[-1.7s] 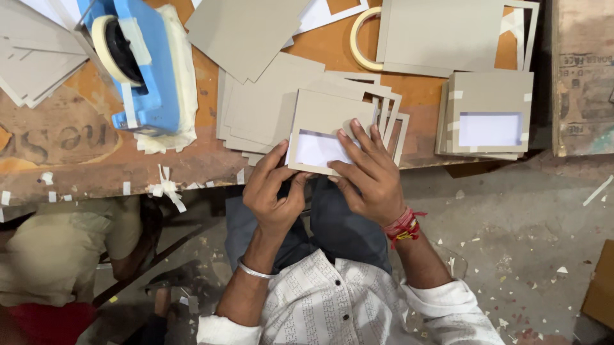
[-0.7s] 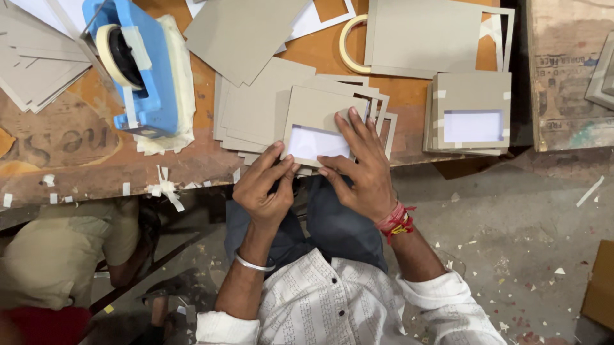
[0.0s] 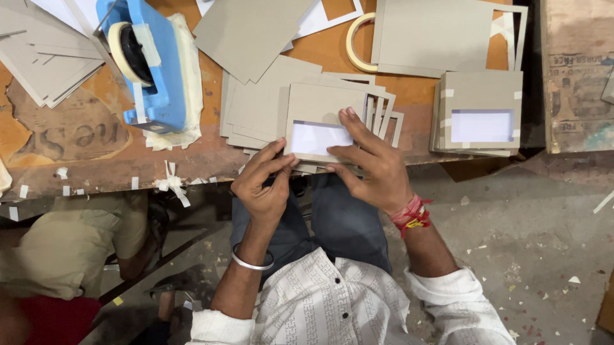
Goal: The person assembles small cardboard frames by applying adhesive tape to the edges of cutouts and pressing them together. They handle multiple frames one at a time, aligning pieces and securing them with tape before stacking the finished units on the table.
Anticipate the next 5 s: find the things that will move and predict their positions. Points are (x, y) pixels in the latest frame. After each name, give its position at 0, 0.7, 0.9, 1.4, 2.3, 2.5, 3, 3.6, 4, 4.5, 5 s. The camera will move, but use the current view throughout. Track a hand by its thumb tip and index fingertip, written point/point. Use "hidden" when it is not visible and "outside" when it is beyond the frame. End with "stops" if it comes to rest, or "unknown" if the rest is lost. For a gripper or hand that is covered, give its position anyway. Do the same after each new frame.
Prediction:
folded cardboard window frame: (326, 125) (322, 114) (328, 115) (331, 113) (333, 111) (332, 114) (331, 113) (334, 110) (330, 113) (325, 115) (326, 107)
left hand: (294, 157)/(290, 152) (286, 153)/(271, 138) (287, 150)/(270, 135) (290, 148)/(280, 135) (290, 149)/(268, 122) (292, 150)/(276, 124) (292, 149)/(271, 125) (287, 146)/(290, 139) (288, 145)/(288, 137) (113, 125)/(114, 128) (116, 100)/(126, 116)
right hand: (331, 168)/(330, 147) (322, 164)/(326, 124) (327, 173)/(333, 130) (320, 157)/(320, 151) (321, 152)/(310, 136) (320, 156)/(309, 142) (317, 154)/(310, 144) (308, 162)/(311, 143) (317, 159)/(314, 123) stops

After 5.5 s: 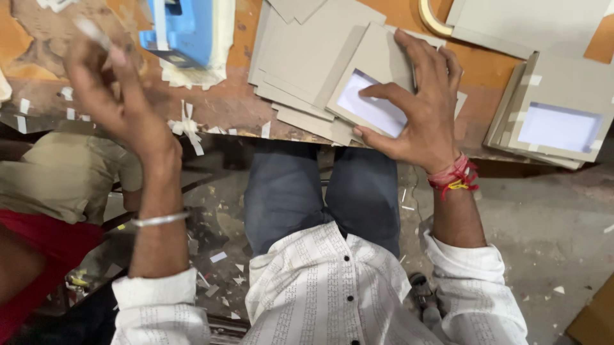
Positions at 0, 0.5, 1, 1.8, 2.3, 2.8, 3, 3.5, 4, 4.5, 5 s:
folded cardboard window frame: (382, 81) (379, 82) (382, 91) (380, 107) (372, 131) (360, 97) (358, 94) (358, 80) stops
strip of masking tape: (93, 32) (100, 94) (284, 93) (281, 86) (277, 112) (247, 83) (303, 123) (310, 91) (325, 90) (327, 117) hidden
left hand: (122, 54)/(100, 51) (172, 84)/(112, 86) (327, 119)/(290, 96) (330, 130)/(284, 83) (317, 147)/(275, 108) (316, 115)/(247, 79) (337, 147)/(304, 110) (330, 129)/(314, 83) (338, 131)/(329, 90) (329, 126)/(328, 104) (319, 123)/(324, 103)
right hand: (359, 128)/(368, 93) (359, 134)/(367, 98) (360, 139)/(367, 107) (370, 161)/(367, 123) (349, 190)/(362, 150) (342, 172)/(373, 110) (351, 162)/(367, 84) (360, 141)/(366, 65) (358, 138)/(362, 74) (371, 136)/(363, 76) (376, 136)/(369, 85)

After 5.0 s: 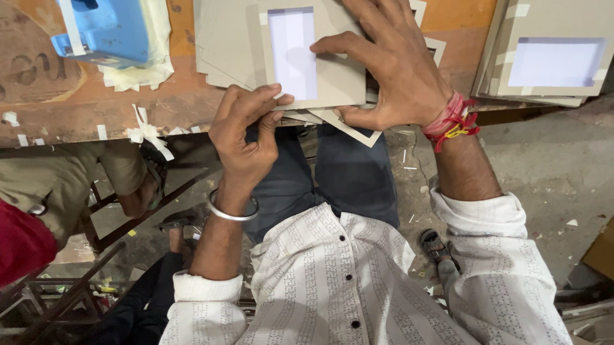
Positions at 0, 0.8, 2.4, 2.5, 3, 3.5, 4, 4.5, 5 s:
folded cardboard window frame: (313, 54) (306, 73) (293, 129) (270, 129) (314, 174) (293, 63) (309, 67) (307, 63) (304, 64)
left hand: (280, 105)/(278, 83) (280, 136)/(279, 136) (276, 191)/(256, 160) (269, 163)/(244, 147) (293, 157)/(289, 147) (292, 89)/(240, 7) (283, 116)/(256, 80) (282, 112)/(269, 95) (279, 109)/(266, 94)
right hand: (346, 109)/(327, 52) (320, 130)/(320, 83) (303, 198)/(313, 150) (301, 201)/(298, 131) (382, 116)/(369, 90) (339, 150)/(365, 94) (309, 127)/(308, 47) (320, 126)/(331, 101) (318, 123)/(324, 91)

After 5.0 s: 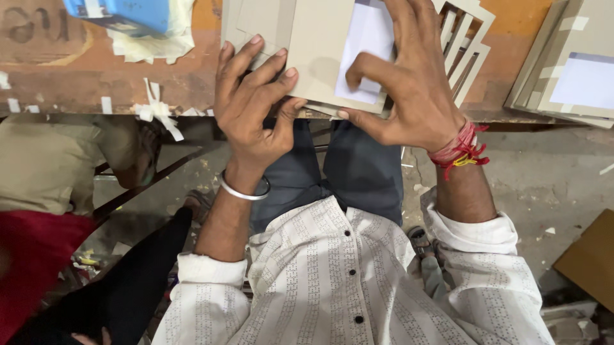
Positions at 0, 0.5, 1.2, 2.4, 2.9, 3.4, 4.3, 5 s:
folded cardboard window frame: (342, 48) (344, 43) (334, 32) (331, 48) (336, 45) (335, 58) (343, 152) (348, 106)
strip of masking tape: hidden hidden outside (238, 67) (250, 57) (267, 68) (209, 121) (243, 89)
left hand: (308, 94)/(296, 75) (73, 29)/(26, 8) (53, 25)/(26, 39) (299, 89)/(251, 67) (303, 96)/(253, 57) (305, 112)/(265, 66) (285, 156)/(206, 129) (315, 128)/(248, 83)
right hand: (344, 114)/(358, 81) (347, 112)/(339, 68) (341, 106)/(331, 62) (344, 109)/(325, 73) (346, 109)/(333, 71) (343, 122)/(335, 87) (366, 225)/(358, 173) (339, 173)/(346, 125)

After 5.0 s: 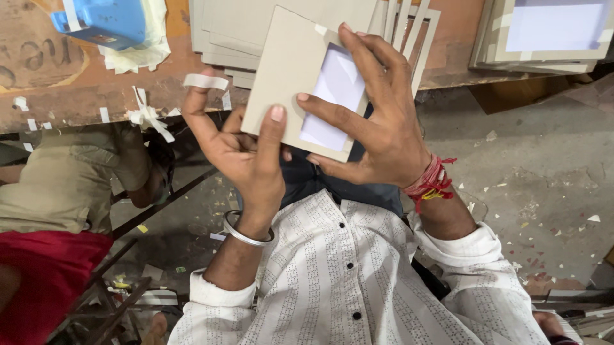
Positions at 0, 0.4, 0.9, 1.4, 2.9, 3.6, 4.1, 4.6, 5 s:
folded cardboard window frame: (307, 84) (339, 45) (330, 50) (326, 50) (321, 55) (344, 40) (428, 6) (558, 4) (546, 2)
strip of masking tape: (205, 82) (284, 113) (331, 107) (329, 105) hidden hidden hidden hidden hidden
left hand: (278, 110)/(212, 78) (291, 112)/(282, 112) (330, 108)/(327, 127) (329, 108)/(323, 113) (332, 132)/(335, 128) (331, 142)/(317, 129) (327, 152)/(329, 128) (304, 146)/(311, 134) (333, 133)/(332, 133)
right hand: (315, 154)/(306, 102) (326, 110)/(329, 63) (323, 108)/(318, 68) (335, 111)/(318, 75) (350, 134)/(344, 74) (338, 144)/(357, 114) (381, 114)/(445, 71) (493, 69)/(563, 46) (457, 85)/(532, 51)

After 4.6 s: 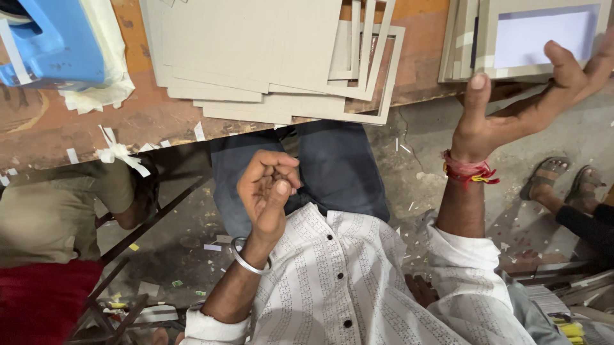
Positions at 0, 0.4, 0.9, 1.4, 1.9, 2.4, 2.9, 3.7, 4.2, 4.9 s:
flat cardboard cutout blank: (269, 34) (269, 34) (280, 48) (312, 130) (334, 168) (318, 231) (312, 214) (250, 69) (306, 79) (308, 52)
left hand: (285, 180)/(292, 161) (316, 153)/(315, 152) (323, 160)/(322, 157) (283, 162)/(284, 144) (261, 163)/(270, 164) (266, 161)/(288, 146) (276, 182)/(278, 185) (260, 133)/(254, 131) (315, 134)/(305, 137) (323, 122)/(312, 122)
right hand: (477, 79)/(550, 51) (441, 98)/(517, 65) (383, 91)/(382, 94) (373, 174)/(390, 130) (392, 144)/(386, 133) (372, 195)/(365, 188) (351, 189)/(344, 178) (332, 155)/(363, 85) (299, 150)/(297, 98) (311, 140)/(328, 79)

